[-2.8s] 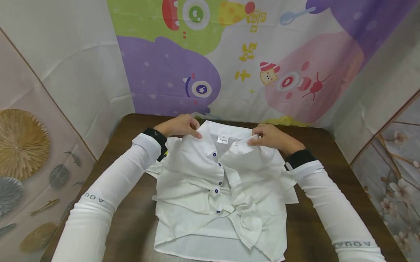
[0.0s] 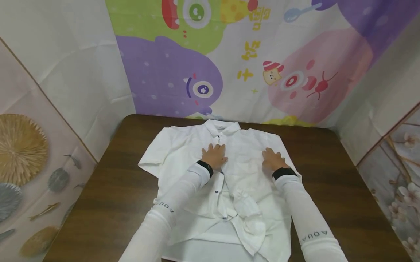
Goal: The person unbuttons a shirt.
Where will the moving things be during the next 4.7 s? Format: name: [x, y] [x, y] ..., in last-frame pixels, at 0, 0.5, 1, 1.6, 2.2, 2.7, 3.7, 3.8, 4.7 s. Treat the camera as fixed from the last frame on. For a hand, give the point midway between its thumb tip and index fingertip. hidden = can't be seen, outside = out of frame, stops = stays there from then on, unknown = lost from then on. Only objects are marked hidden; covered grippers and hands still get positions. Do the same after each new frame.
left hand: [223, 152] [223, 155] [215, 171] [209, 177] [195, 201] [186, 231] unknown

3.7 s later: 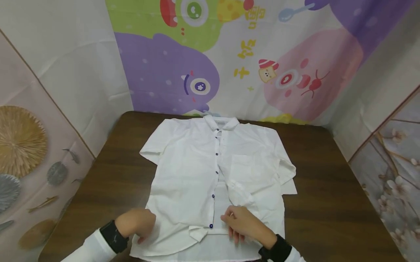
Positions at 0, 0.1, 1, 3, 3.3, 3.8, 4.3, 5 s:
right hand: [221, 218] [230, 218] [199, 232] [220, 247] [212, 224] [208, 218] [211, 211] [245, 178]

